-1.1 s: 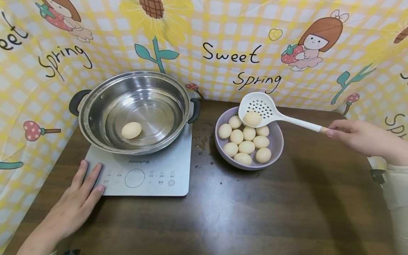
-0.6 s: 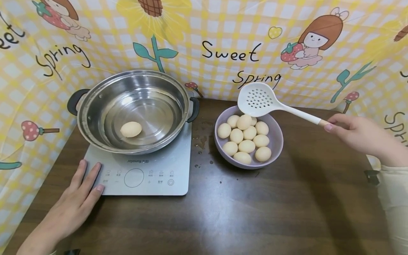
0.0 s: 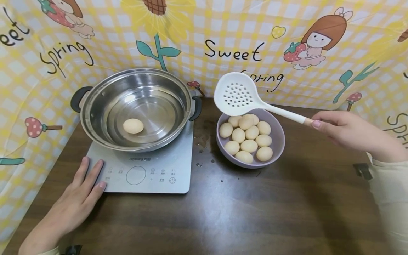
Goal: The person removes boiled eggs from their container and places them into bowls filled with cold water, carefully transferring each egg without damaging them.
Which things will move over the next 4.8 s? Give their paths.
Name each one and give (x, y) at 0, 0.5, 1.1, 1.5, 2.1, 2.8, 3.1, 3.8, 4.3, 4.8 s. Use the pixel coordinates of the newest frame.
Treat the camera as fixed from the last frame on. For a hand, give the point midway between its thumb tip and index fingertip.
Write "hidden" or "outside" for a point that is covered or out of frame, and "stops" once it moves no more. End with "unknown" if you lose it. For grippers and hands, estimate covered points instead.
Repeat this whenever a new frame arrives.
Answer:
white slotted spoon: (258, 103) (201, 95) (164, 97) (160, 103) (159, 122) (162, 125) (162, 125) (191, 120) (241, 117) (276, 129)
pale boiled egg: (133, 126) (133, 126) (133, 126) (134, 125) (138, 143) (138, 137) (135, 138) (162, 123) (213, 115) (250, 129)
right hand: (302, 125) (248, 117) (208, 111) (203, 112) (208, 126) (211, 130) (209, 129) (243, 127) (291, 135) (320, 153)

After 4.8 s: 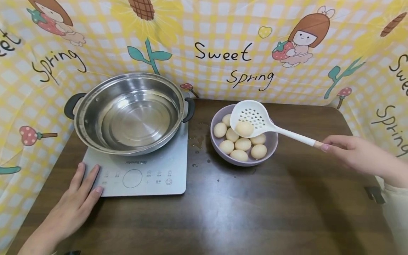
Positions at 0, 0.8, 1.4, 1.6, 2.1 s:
white slotted spoon: (269, 126) (278, 113) (292, 110) (303, 116) (304, 132)
pale boiled egg: (244, 128) (252, 135) stops
right hand: (312, 148) (318, 152) (316, 154) (319, 156) (306, 163)

